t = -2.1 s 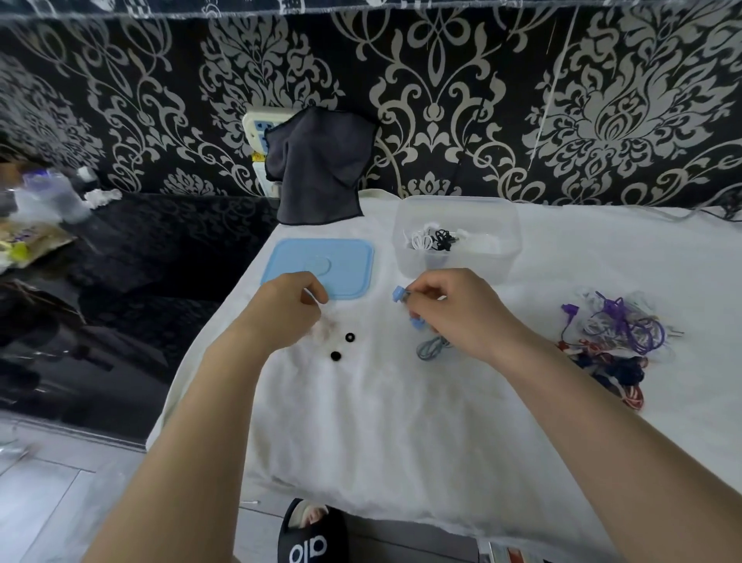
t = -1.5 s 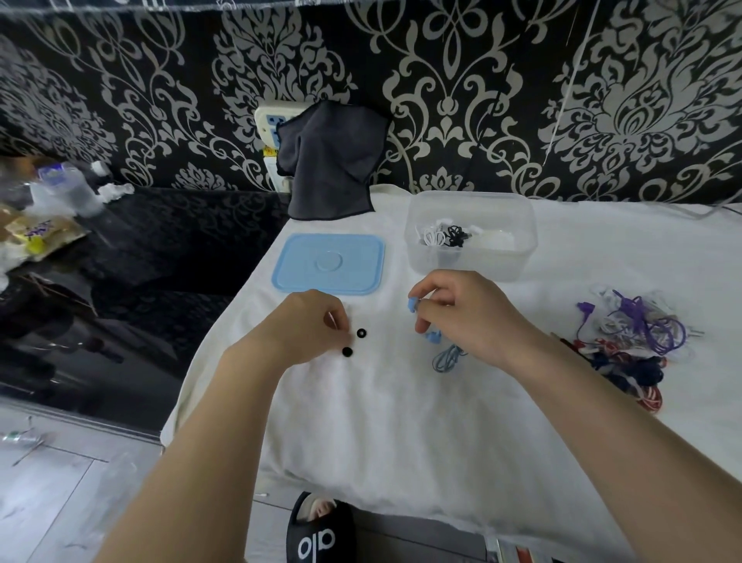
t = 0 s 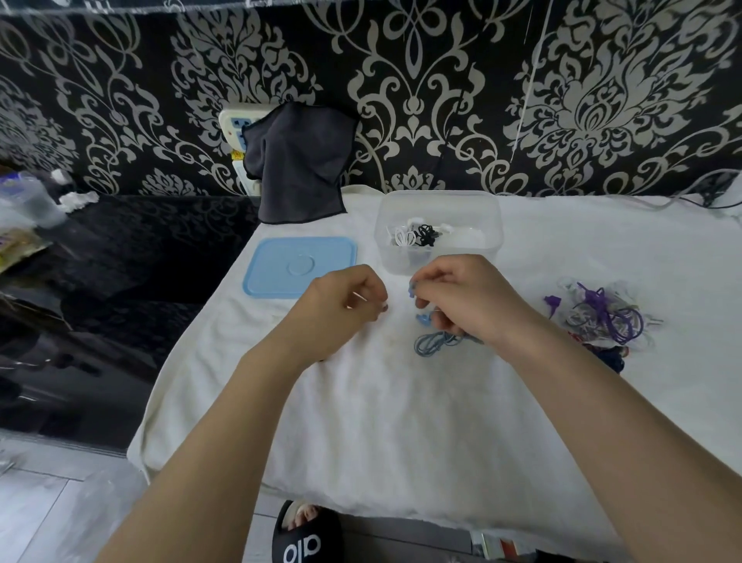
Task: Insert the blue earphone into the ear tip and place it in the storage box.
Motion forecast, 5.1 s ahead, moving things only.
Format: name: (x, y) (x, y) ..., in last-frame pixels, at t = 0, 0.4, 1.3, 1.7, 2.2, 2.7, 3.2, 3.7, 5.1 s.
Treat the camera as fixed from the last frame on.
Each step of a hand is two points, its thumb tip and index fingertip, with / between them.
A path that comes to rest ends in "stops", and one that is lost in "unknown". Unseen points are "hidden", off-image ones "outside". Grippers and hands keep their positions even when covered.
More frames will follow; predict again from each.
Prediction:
blue wired earphones: (436, 337) (429, 337) (426, 325) (428, 322) (427, 317) (422, 320) (419, 318) stops
translucent silicone ear tip: (384, 305) (393, 291) (394, 274) (394, 266) (392, 259) (389, 256) (388, 253) (388, 247) (392, 256)
left hand: (368, 305)/(380, 302) (392, 298)/(390, 291) (389, 280)/(396, 270) (391, 276)/(393, 263) (390, 268)/(393, 257) (388, 265)/(392, 255) (387, 264)/(390, 250) (383, 257)/(388, 245) (392, 262)/(382, 259)
right hand: (421, 288)/(413, 294) (411, 286)/(404, 284) (411, 271)/(412, 274) (412, 266)/(414, 273) (410, 256)/(412, 265) (408, 255)/(403, 261) (408, 252)/(408, 260) (407, 247)/(411, 257) (412, 249)/(416, 252)

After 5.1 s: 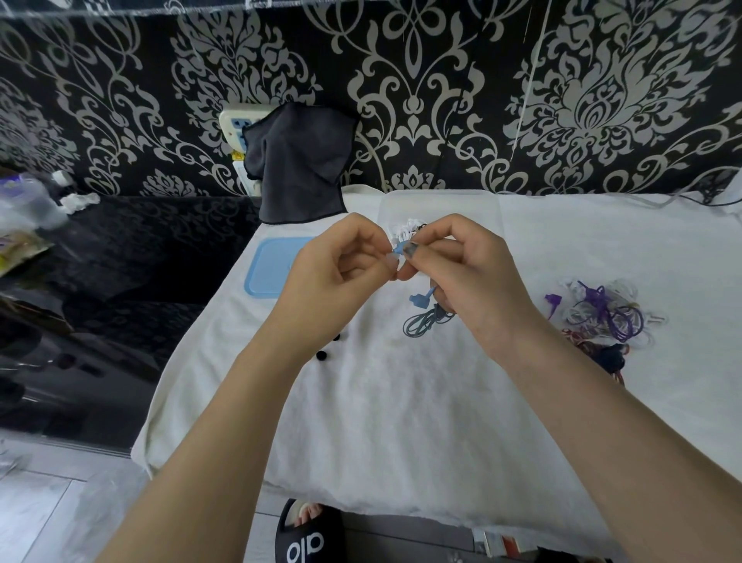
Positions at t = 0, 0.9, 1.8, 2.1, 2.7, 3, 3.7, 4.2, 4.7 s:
blue wired earphones: (424, 313) (430, 312) (426, 317) (421, 319) (412, 314) (409, 315) (406, 311) (406, 307) (409, 316)
translucent silicone ear tip: (393, 255) (396, 252) (391, 251) (392, 250) (400, 245) (398, 243) (405, 234) (408, 227) (394, 239)
left hand: (393, 261)/(383, 259) (392, 265)/(392, 254) (392, 260)/(386, 246) (388, 264)/(381, 253) (390, 252)/(388, 249) (392, 251)/(389, 251) (398, 239)/(397, 242) (404, 242)/(395, 240) (397, 251)/(387, 242)
right hand: (413, 248)/(417, 252) (414, 244)/(421, 248) (412, 250)/(413, 255) (412, 251)/(415, 258) (408, 246)/(411, 252) (408, 246)/(413, 252) (413, 235)/(414, 243) (416, 230)/(422, 240) (421, 234)/(414, 246)

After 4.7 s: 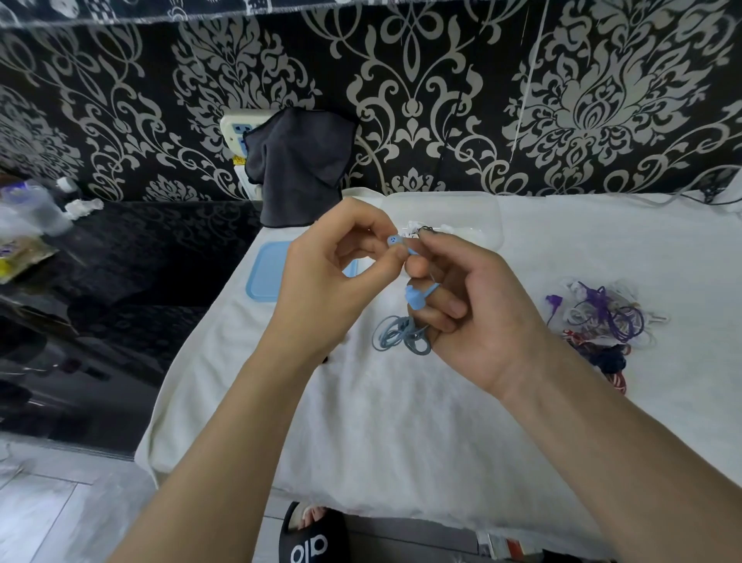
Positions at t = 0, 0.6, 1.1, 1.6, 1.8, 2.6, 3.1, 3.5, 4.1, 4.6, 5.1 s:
blue wired earphones: (408, 318) (416, 316) (414, 316) (422, 311) (421, 312) (425, 326) (435, 332) (435, 322) (425, 317) (426, 318) (419, 316)
translucent silicone ear tip: (393, 241) (403, 246) (395, 252) (405, 247) (410, 246) hidden hidden hidden hidden hidden hidden
translucent silicone ear tip: hidden hidden hidden hidden hidden hidden (395, 333) (400, 284) (398, 281) (398, 273) (395, 271)
left hand: (396, 253)/(386, 244) (400, 255)/(396, 250) (383, 259)/(383, 269) (397, 278)/(414, 298) (396, 279)/(403, 294) (382, 293)/(391, 301) (387, 338)/(389, 337) (395, 290)/(392, 285) (397, 289)/(390, 282) (388, 285)/(395, 273) (389, 276)/(394, 270)
right hand: (420, 236)/(412, 249) (420, 249)/(416, 251) (415, 265)/(409, 254) (426, 257)/(417, 246) (430, 258)/(422, 241) (413, 277)/(408, 288) (419, 285)/(410, 281) (424, 272)/(415, 272) (415, 273)/(407, 272) (416, 271)/(408, 272) (408, 270)/(408, 273)

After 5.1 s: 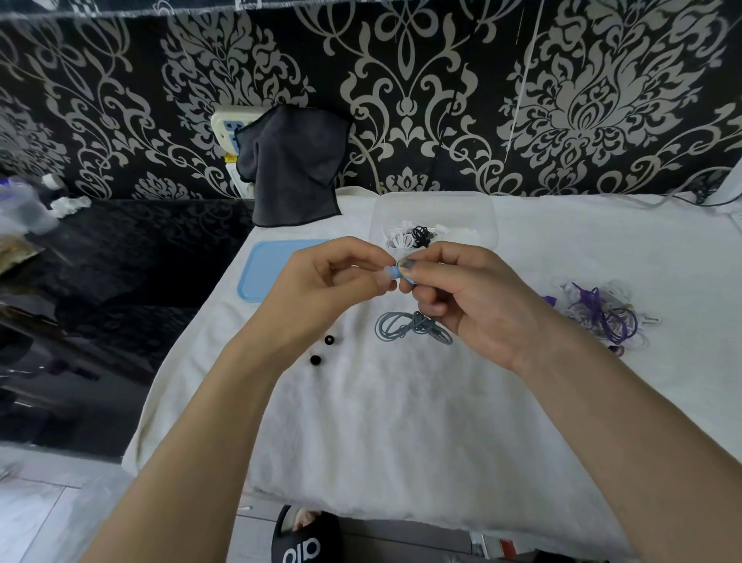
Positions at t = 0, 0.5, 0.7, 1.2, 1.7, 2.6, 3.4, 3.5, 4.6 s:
blue wired earphones: (413, 319) (417, 324) (411, 322) (401, 324) (395, 326) (397, 321) (414, 306) (425, 308) (442, 238)
translucent silicone ear tip: (388, 273) (389, 276) (390, 266) (389, 262) (384, 258) (393, 255) (393, 251) (397, 247) hidden
left hand: (382, 279)/(388, 273) (390, 280)/(380, 275) (389, 272)/(380, 267) (386, 273)/(382, 270) (384, 271)/(378, 268) (398, 268)/(384, 254) (382, 250)/(390, 255) (387, 249)/(391, 253) (416, 232)/(429, 215)
right hand: (401, 272)/(402, 275) (402, 273)/(400, 273) (402, 265)/(396, 265) (396, 260)/(391, 266) (392, 260)/(392, 271) (411, 238)/(396, 257) (411, 296)/(399, 266) (418, 287)/(404, 260) (459, 210)/(437, 209)

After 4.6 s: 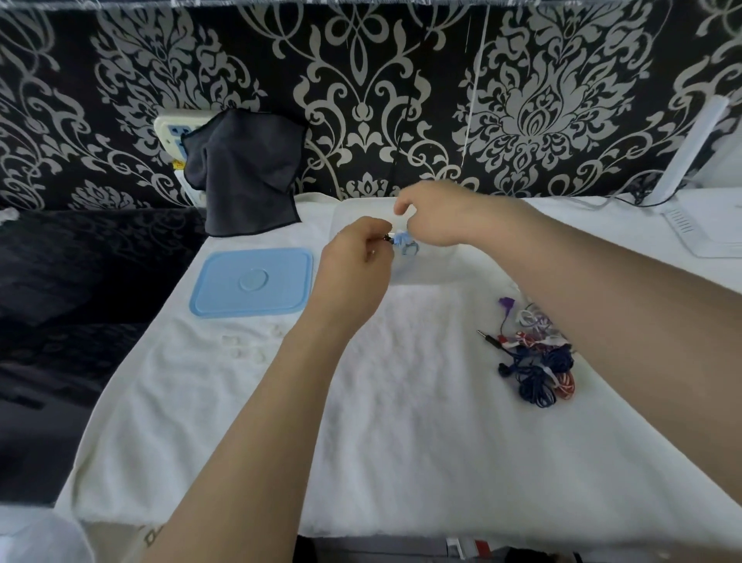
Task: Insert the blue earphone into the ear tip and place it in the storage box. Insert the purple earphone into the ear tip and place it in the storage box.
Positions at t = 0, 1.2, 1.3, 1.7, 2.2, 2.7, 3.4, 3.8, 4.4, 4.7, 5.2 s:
purple wired earphones: (510, 308) (520, 304) (527, 298) (477, 284) (438, 360) (412, 376) (387, 373) (396, 375) (400, 383) (388, 384) (397, 386)
translucent silicone ear tip: hidden (273, 361) (273, 361) (273, 361) (273, 361) (273, 361) (273, 361) (273, 361) (273, 361) (263, 374) (340, 370)
left hand: (375, 239)/(388, 222) (421, 349)/(418, 338) (419, 346)/(419, 335) (470, 351)/(454, 281) (379, 328)/(358, 360) (346, 335)/(347, 326) (322, 317)/(320, 301) (269, 315)/(288, 317) (261, 382)/(268, 374) (258, 377)/(259, 378) (338, 373)/(339, 373)
right hand: (418, 216)/(397, 215) (540, 292)/(527, 292) (545, 264)/(533, 271) (460, 244)/(445, 245) (442, 324)/(434, 305) (368, 321)/(361, 332) (346, 311)/(338, 302) (340, 321)/(336, 316) (356, 327)/(336, 331) (336, 325)/(342, 322) (377, 346)/(364, 351)

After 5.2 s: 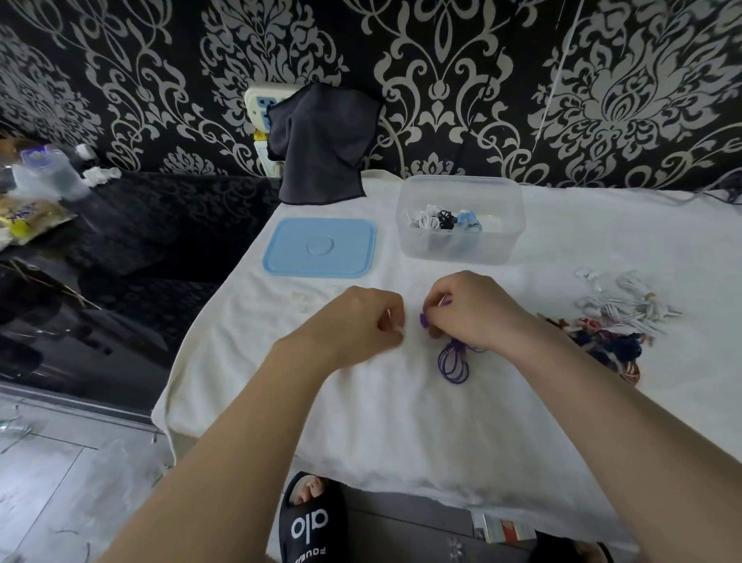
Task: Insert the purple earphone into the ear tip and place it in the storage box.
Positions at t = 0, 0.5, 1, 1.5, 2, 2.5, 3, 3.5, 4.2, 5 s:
purple wired earphones: (453, 352) (458, 350) (479, 339) (477, 338) (468, 338) (470, 334) (469, 333) (464, 336) (451, 330) (451, 327)
translucent silicone ear tip: (401, 330) (408, 323) (410, 288) (415, 279) (415, 272) (416, 263) (408, 254) (404, 259) (410, 241) (413, 237)
left hand: (396, 335)/(398, 334) (405, 329)/(397, 324) (417, 289)/(407, 299) (416, 279)/(409, 292) (418, 270)/(408, 287) (417, 260)/(410, 290) (406, 245)/(398, 284) (396, 261)/(400, 280) (408, 242)/(410, 251) (405, 241)/(416, 243)
right hand: (435, 314)/(423, 318) (439, 309)/(420, 313) (436, 283)/(410, 276) (440, 273)/(411, 265) (429, 266)/(410, 259) (432, 261)/(419, 261) (427, 255)/(416, 255) (423, 257)/(413, 259) (424, 245)/(413, 246) (426, 239)/(430, 240)

